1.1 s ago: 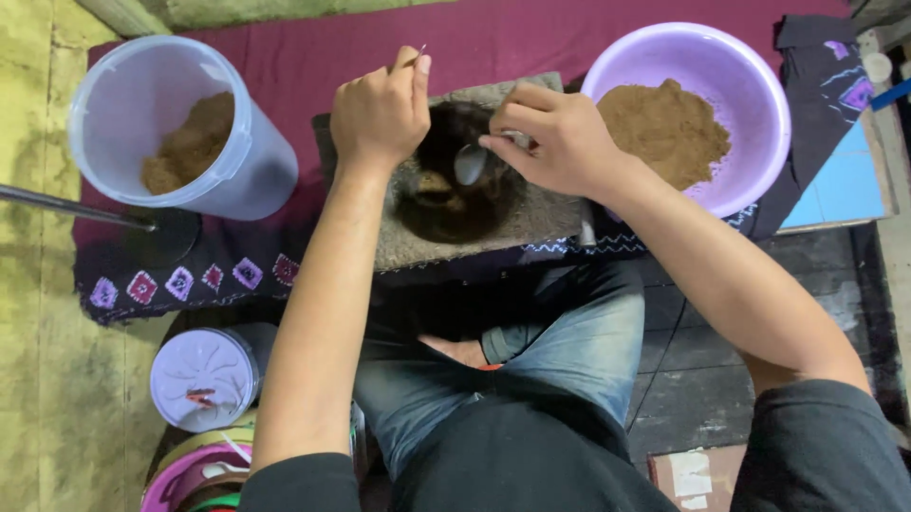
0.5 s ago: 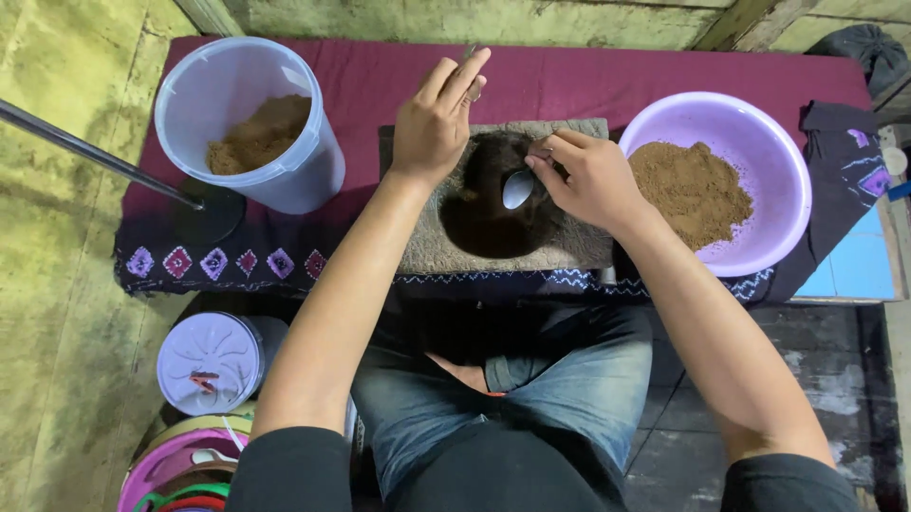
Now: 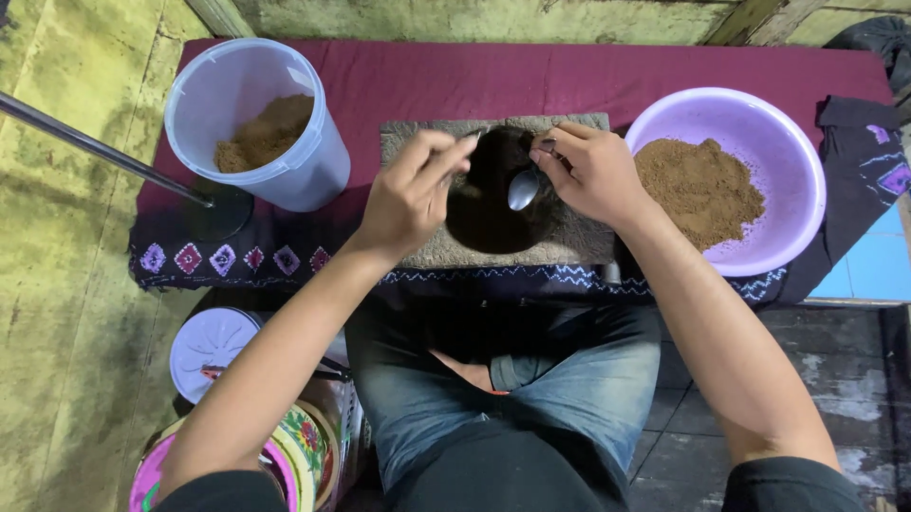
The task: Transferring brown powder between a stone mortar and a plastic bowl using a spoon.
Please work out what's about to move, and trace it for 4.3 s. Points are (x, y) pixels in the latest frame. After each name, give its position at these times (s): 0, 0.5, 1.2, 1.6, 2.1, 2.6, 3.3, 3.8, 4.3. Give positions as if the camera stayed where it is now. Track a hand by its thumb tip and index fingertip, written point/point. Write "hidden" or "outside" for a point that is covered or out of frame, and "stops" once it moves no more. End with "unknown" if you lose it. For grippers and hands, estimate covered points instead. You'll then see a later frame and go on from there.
metal spoon: (534, 171) (531, 174) (531, 174) (523, 171) (521, 171) (521, 172) (517, 186) (495, 207) (480, 240)
metal spoon: (461, 156) (463, 232) (476, 245) (484, 236) (483, 247) (475, 251) (461, 149) (456, 144) (459, 135)
left hand: (455, 161)/(478, 143) (443, 234)/(471, 226) (457, 252)/(485, 245) (464, 246)/(493, 242) (469, 251)/(487, 255) (451, 252)/(478, 252) (470, 141)/(469, 139) (467, 145)/(464, 135) (463, 142)/(466, 126)
right hand: (533, 153)/(554, 165) (534, 157)/(538, 163) (538, 164)/(531, 163) (531, 167)/(520, 164) (533, 172)/(523, 169) (532, 173)/(522, 170) (520, 192)/(513, 191) (508, 224)/(489, 206) (486, 257)/(471, 253)

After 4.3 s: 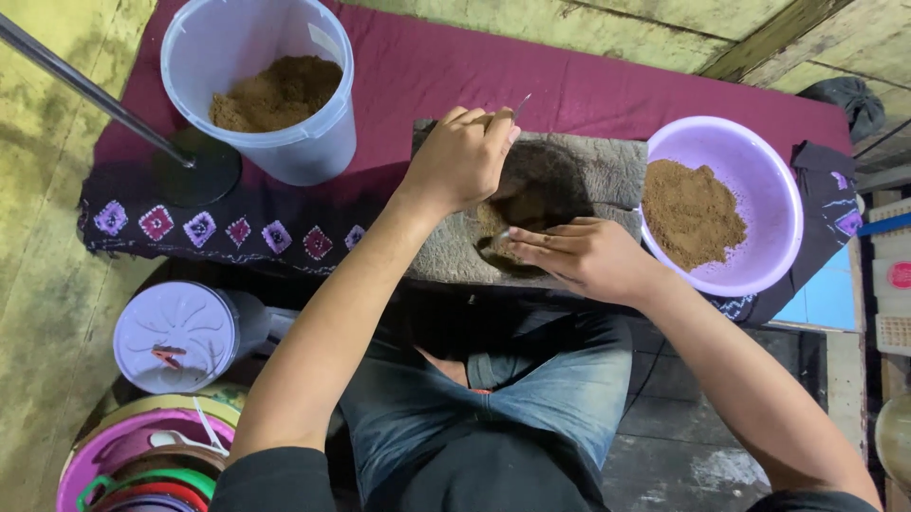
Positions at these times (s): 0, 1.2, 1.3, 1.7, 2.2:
metal spoon: (521, 239) (560, 220) (562, 218) (565, 216) (565, 227)
right hand: (526, 258)/(509, 251) (574, 238)/(560, 233) (580, 234)/(570, 231) (602, 237)/(600, 233) (599, 252)/(593, 233)

